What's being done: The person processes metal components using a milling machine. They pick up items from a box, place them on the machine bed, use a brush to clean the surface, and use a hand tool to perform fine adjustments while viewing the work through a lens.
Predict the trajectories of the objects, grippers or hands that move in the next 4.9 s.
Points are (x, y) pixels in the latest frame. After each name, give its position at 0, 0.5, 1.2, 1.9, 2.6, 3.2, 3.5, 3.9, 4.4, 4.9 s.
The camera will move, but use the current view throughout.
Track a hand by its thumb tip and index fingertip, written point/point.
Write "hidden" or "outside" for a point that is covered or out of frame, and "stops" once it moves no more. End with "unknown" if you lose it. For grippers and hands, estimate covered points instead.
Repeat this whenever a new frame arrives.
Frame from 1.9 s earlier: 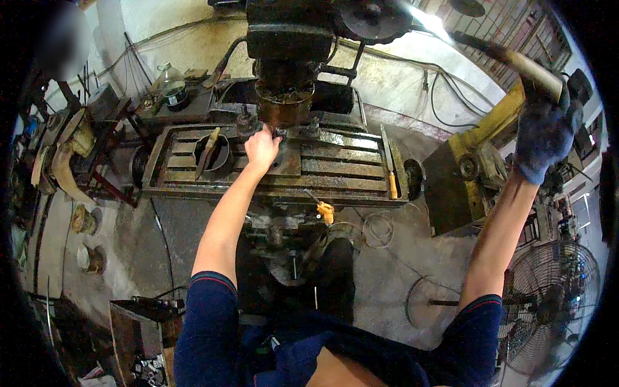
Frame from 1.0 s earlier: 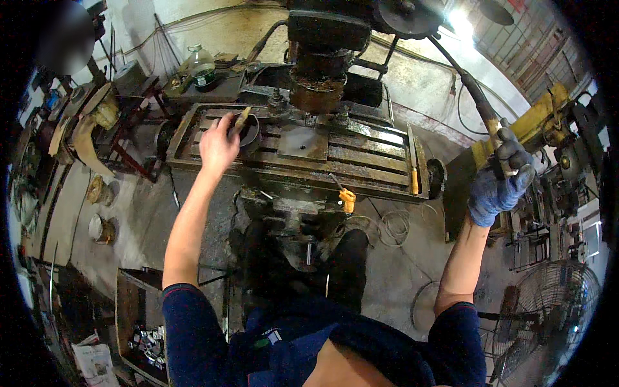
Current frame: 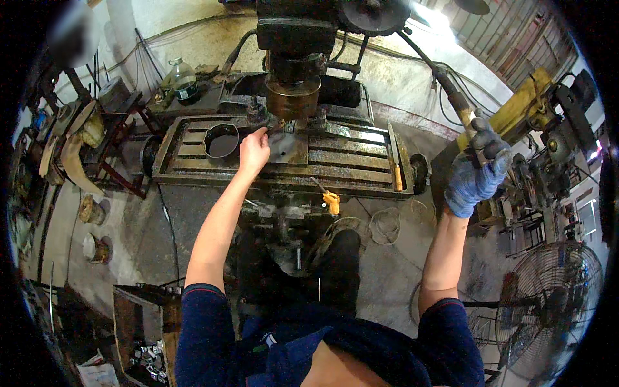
wooden-handled brush: (276, 130) (276, 135) (276, 142) (278, 141) (277, 128) (206, 134) (213, 135) (210, 140) stops
yellow-handled screwdriver: (329, 197) (329, 197) (329, 197) (329, 197) (329, 197) (329, 197) (322, 195) (347, 183) (303, 152) (276, 244)
long machine feed lever: (455, 98) (446, 98) (436, 102) (454, 95) hidden hidden hidden hidden hidden (471, 12)
small metal block: (289, 127) (289, 127) (289, 127) (289, 127) (289, 127) (289, 127) (289, 127) (289, 127) (289, 127) (242, 233)
left hand: (266, 135)/(265, 129) (264, 143)/(265, 138) (259, 149)/(261, 144) (260, 143)/(262, 143) (259, 130)/(259, 130) (200, 142)/(197, 139) (209, 152)/(202, 144) (173, 176)/(168, 173) (182, 212)/(177, 208) (238, 219)/(239, 210)
right hand: (508, 155)/(486, 153) (492, 160)/(469, 153) (478, 168)/(458, 155) (491, 145)/(482, 129) (542, 74)/(534, 59) (354, 203)/(358, 196) (324, 205)/(322, 202) (328, 205)/(350, 186) (313, 174)/(321, 173) (292, 264)/(301, 253)

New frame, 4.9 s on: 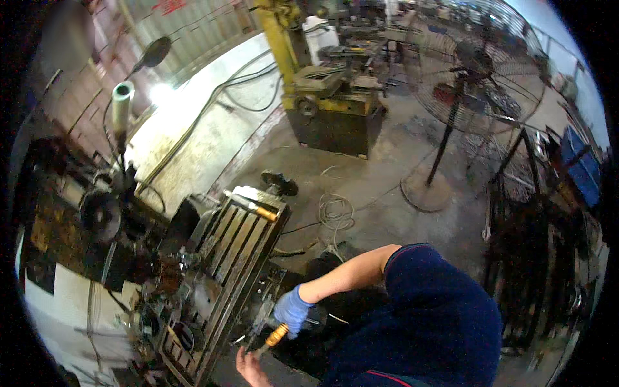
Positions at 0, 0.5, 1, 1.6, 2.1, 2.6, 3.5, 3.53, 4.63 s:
yellow-handled screwdriver: (273, 340) (276, 341) (295, 364) (314, 316) (308, 323) (307, 325) (289, 352) (290, 349) (260, 278)
small metal block: (255, 356) (267, 355) (280, 378) outside hidden hidden hidden hidden hidden
small metal block: hidden hidden hidden hidden hidden outside outside (250, 384) (191, 283)
left hand: (249, 351)/(244, 346) (259, 356)/(261, 351) (266, 376)/(268, 374) outside outside outside (251, 382)/(251, 382) (253, 374)/(252, 372) (202, 281)/(198, 279)
right hand: (290, 339)/(289, 325) (296, 343)/(295, 328) (313, 361)/(314, 344) (326, 306)/(327, 294) (321, 316)/(320, 305) (324, 318)/(318, 311) (306, 351)/(307, 331) (305, 349)/(308, 327) (307, 255)/(308, 250)

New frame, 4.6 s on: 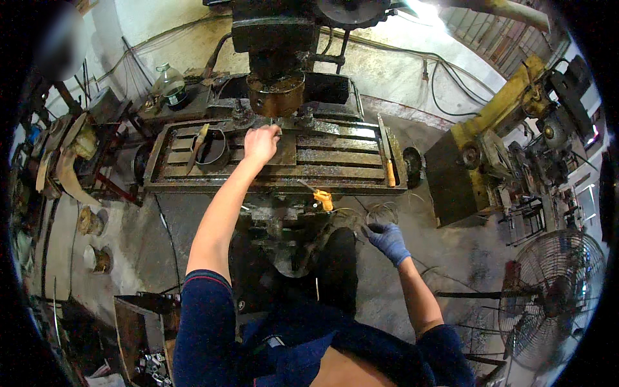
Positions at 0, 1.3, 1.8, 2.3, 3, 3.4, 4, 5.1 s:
long machine feed lever: (474, 5) (452, 69) (439, 85) (431, 93) (421, 96) (444, 109) (445, 82) (485, 28)
left hand: (277, 138)/(277, 132) (275, 131)/(263, 128) (268, 140)/(261, 136) (242, 178)/(238, 172) (214, 199)/(211, 191) (133, 299)/(126, 291) (163, 331)/(161, 326) (156, 316)/(156, 313)
right hand: (366, 231)/(369, 228) (514, 125)/(497, 106) (505, 152)/(478, 132) (488, 157)/(461, 146) (466, 160)/(447, 147) (485, 137)/(484, 124) (515, 123)/(507, 98) (363, 196)/(361, 195)

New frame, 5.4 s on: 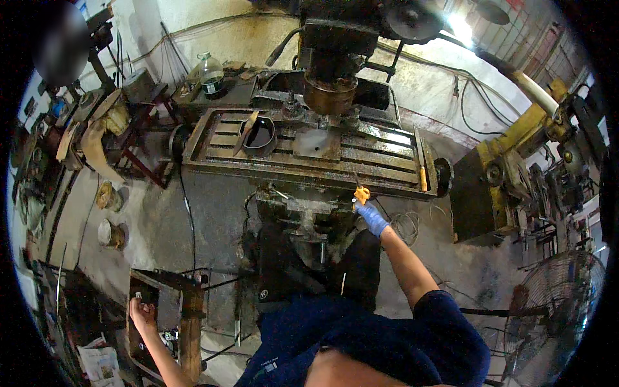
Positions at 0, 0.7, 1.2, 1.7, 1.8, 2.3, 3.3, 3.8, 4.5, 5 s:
wooden-handled brush: (246, 133) (246, 133) (246, 133) (246, 133) (246, 133) (246, 133) (246, 133) (246, 133) (243, 131) (296, 126)
yellow-handled screwdriver: (361, 193) (348, 161) (346, 184) (373, 174) (373, 171) (357, 192) stops
long machine feed lever: (507, 68) (507, 68) (507, 68) (507, 68) (507, 68) (507, 68) (488, 78) (479, 91) (484, 91) (483, 98)
small metal block: (138, 297) (184, 231) (250, 212) (310, 149) (316, 137) (317, 132) (321, 123) stops
left hand: (136, 296)/(138, 294) (177, 226)/(177, 225) (245, 205)/(247, 207) (313, 153)/(311, 151) (314, 144)/(313, 140) (316, 138)/(315, 133) (321, 128)/(310, 124) (318, 129)/(309, 125) (238, 147)/(239, 132) (289, 128)/(291, 126)
right hand: (354, 205)/(354, 204) (352, 181)/(370, 179) (351, 204)/(369, 205) (372, 191)/(376, 189) (366, 187)/(368, 184) (369, 208)/(375, 203) (555, 134)/(536, 112) (527, 153)/(507, 142) (532, 147)/(517, 129) (528, 154)/(509, 142)

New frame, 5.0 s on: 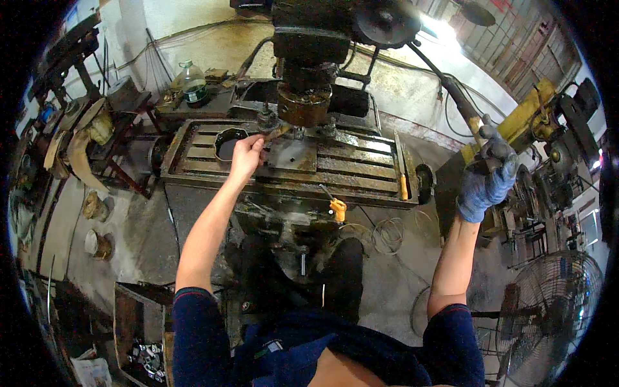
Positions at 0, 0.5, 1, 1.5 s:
wooden-handled brush: (271, 136) (283, 137) (285, 142) (295, 142)
long machine feed lever: (462, 104) (457, 108) (447, 110) (442, 112)
left hand: (263, 139)/(266, 137) (279, 140)/(277, 136) (279, 146)/(280, 142) (284, 149)/(284, 144)
right hand: (515, 161)/(493, 148) (507, 167)/(487, 150) (485, 168)/(469, 166) (479, 177)/(461, 172)

